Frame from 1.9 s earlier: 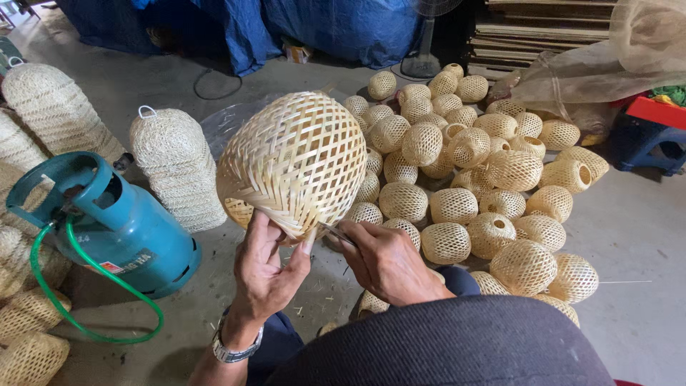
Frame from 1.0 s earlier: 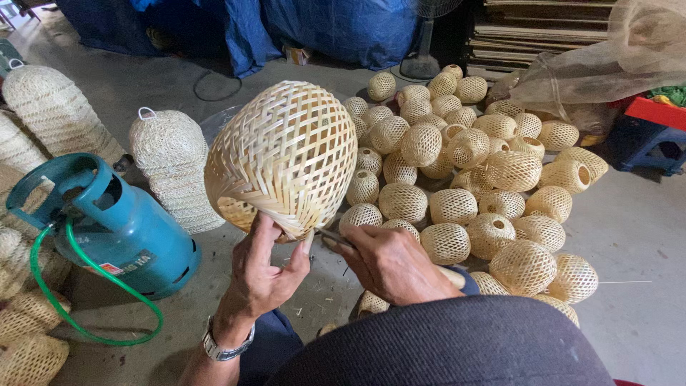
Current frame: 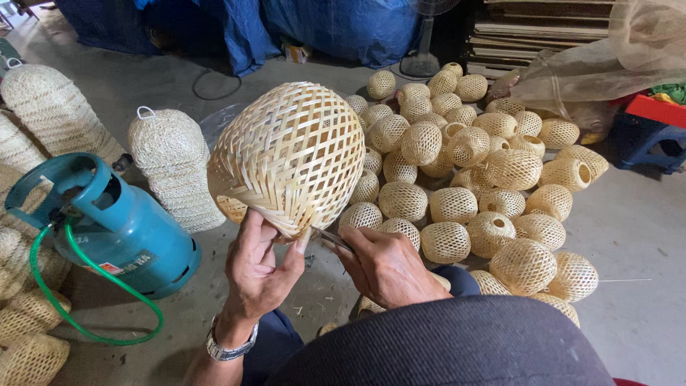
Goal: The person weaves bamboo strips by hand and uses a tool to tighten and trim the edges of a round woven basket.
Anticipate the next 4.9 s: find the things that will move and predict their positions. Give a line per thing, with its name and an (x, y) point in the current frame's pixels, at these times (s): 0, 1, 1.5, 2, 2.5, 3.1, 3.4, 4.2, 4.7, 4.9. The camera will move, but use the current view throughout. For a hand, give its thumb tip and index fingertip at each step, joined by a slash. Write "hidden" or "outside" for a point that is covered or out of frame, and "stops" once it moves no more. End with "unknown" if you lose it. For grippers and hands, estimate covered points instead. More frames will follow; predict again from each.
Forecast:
round woven bamboo basket: (286, 159) (281, 156) (283, 156) (283, 159) (284, 158) (286, 159) (292, 162) (298, 167) (303, 172) (308, 175)
knife with wooden handle: (381, 258) (383, 256) (374, 253) (376, 259) (380, 256) (383, 256) (378, 254) (356, 256) stops
left hand: (298, 244)/(270, 190) (303, 239)/(265, 189) (303, 240)/(265, 190) (297, 243)/(267, 193) (294, 244)/(261, 188) (291, 242)/(256, 185) (288, 237)/(259, 181) (292, 242)/(260, 186) (300, 243)/(271, 189) (300, 246)/(273, 188)
right hand: (337, 255)/(342, 243) (336, 249)/(344, 231) (342, 242)/(341, 225) (335, 253)/(338, 240) (337, 252)/(341, 239) (334, 249)/(346, 245) (334, 248)/(343, 240) (315, 272)/(322, 232) (323, 261)/(318, 231) (324, 262)/(318, 233)

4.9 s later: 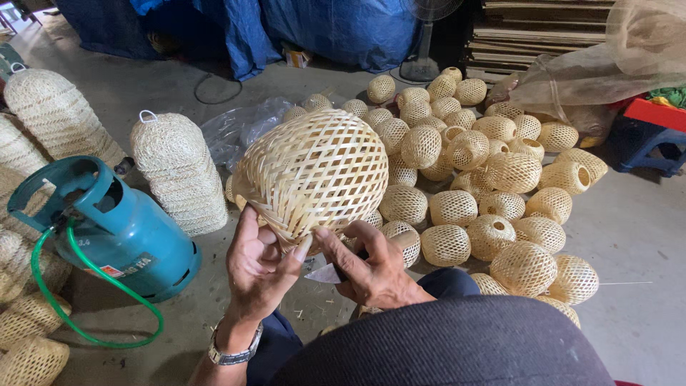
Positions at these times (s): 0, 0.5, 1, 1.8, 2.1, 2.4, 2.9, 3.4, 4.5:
knife with wooden handle: (362, 257) (363, 257) (363, 259) (363, 255) (371, 250) (369, 256) (366, 262) (375, 247) (375, 232)
right hand: (326, 264)/(321, 234) (323, 270)/(324, 234) (330, 267)/(324, 236) (333, 256)/(329, 229) (337, 240)/(339, 225) (337, 239)/(340, 228) (340, 243)/(341, 232) (340, 246)/(338, 233) (343, 238)/(338, 228)

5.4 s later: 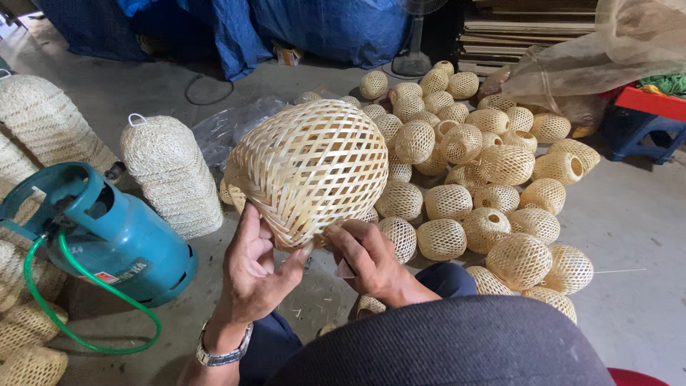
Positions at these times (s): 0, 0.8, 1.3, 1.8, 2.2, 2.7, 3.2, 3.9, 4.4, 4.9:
round woven bamboo basket: (307, 172) (307, 173) (309, 174) (310, 173) (307, 171) (309, 170) (308, 168) (310, 162) (314, 154) (322, 155)
knife with wooden handle: (352, 265) (354, 266) (355, 267) (359, 265) (361, 256) (361, 253) (360, 242) (360, 233) (368, 214) (369, 211)
left hand: (306, 250)/(271, 184) (305, 254)/(273, 186) (305, 248)/(277, 181) (303, 249)/(284, 188) (300, 246)/(283, 186) (301, 240)/(287, 185) (300, 231)/(284, 173) (299, 222)/(288, 168) (313, 207)/(299, 156) (315, 203)/(312, 168)
right hand: (325, 256)/(336, 225) (334, 243)/(336, 224) (335, 246)/(339, 227) (334, 243)/(336, 232) (335, 238)/(339, 231) (334, 232)/(339, 226) (337, 225)/(336, 217) (335, 218)/(335, 207) (346, 201)/(344, 189) (347, 200)/(346, 190)

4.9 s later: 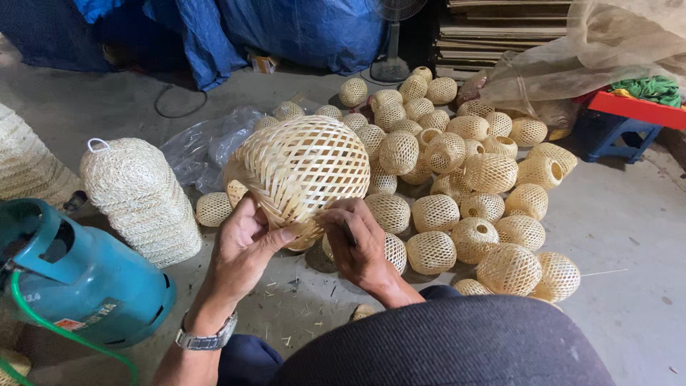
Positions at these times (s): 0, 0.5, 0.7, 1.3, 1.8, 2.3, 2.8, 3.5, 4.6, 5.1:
round woven bamboo basket: (298, 179) (299, 175) (299, 175) (288, 164) (286, 160) (285, 158) (295, 164) (293, 166) (302, 181) (286, 171)
knife with wooden handle: (349, 235) (344, 242) (347, 235) (353, 229) (344, 252) (347, 250) (349, 260) (347, 258) (388, 208) (356, 259)
left hand: (292, 230)/(288, 193) (291, 232)/(296, 205) (288, 228)/(293, 201) (290, 231)/(287, 200) (285, 235)/(284, 207) (290, 240)/(283, 206) (281, 240)/(273, 200) (279, 238)/(273, 199) (283, 241)/(271, 200) (298, 251)/(273, 211)
right hand: (327, 223)/(325, 215) (324, 223)/(323, 212) (323, 222)/(323, 212) (320, 220)/(315, 213) (318, 234)/(310, 220) (313, 241)/(317, 216) (314, 255)/(307, 225) (319, 271)/(307, 225) (369, 200)/(375, 145) (321, 257)/(323, 232)

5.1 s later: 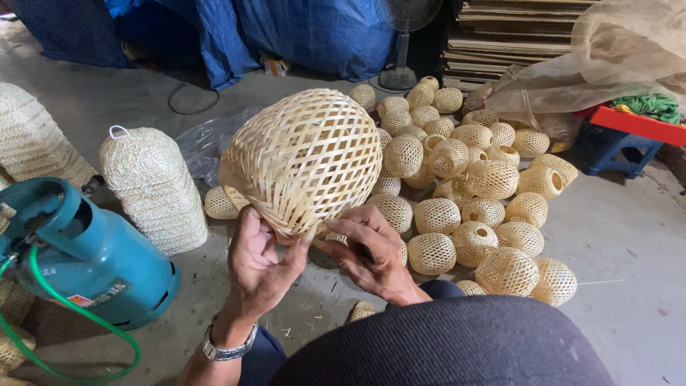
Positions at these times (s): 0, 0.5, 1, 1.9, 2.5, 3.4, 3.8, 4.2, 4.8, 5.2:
round woven bamboo basket: (301, 164) (295, 162) (295, 163) (304, 189) (305, 192) (309, 188) (344, 192) (364, 207) stops
knife with wooden handle: (363, 252) (360, 250) (357, 249) (397, 196) (395, 202) (397, 204) (417, 228) (431, 248) (423, 260) (415, 269)
left hand: (309, 241)/(287, 201) (302, 248)/(280, 203) (288, 236)/(281, 202) (261, 226)/(277, 190) (266, 230)/(277, 210) (283, 226)/(279, 203) (320, 227)/(320, 207) (337, 225)/(338, 208) (348, 229)/(345, 213) (351, 230)/(348, 212)
right hand: (330, 249)/(333, 224) (316, 247)/(326, 225) (314, 248)/(324, 223) (366, 182)/(385, 134) (362, 193)/(371, 146) (367, 202)/(375, 146) (399, 218)/(402, 168) (406, 226)/(418, 186) (391, 246)/(412, 224) (388, 250)/(398, 230)

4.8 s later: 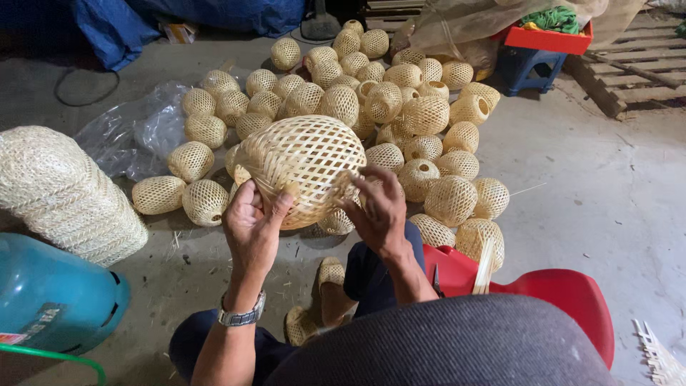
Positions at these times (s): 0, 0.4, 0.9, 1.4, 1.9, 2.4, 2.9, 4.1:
round woven bamboo basket: (300, 172) (301, 169) (298, 166) (302, 167) (308, 158) (293, 141) (276, 133) (232, 143)
knife with wooden handle: (370, 210) (363, 221) (359, 218) (379, 196) (382, 194) (372, 181) (358, 174) (363, 178)
left hand: (286, 196)/(280, 180) (288, 197)/(282, 179) (287, 196)/(280, 176) (274, 196)/(267, 169) (297, 194)/(262, 148) (254, 180)/(248, 160) (239, 173)/(231, 161) (169, 176)/(175, 171)
right hand: (336, 204)/(352, 177) (334, 208)/(339, 187) (333, 204)/(336, 184) (362, 179)/(366, 142) (358, 180)/(370, 139) (355, 160)/(359, 134) (339, 148)/(336, 121) (350, 148)/(340, 108)

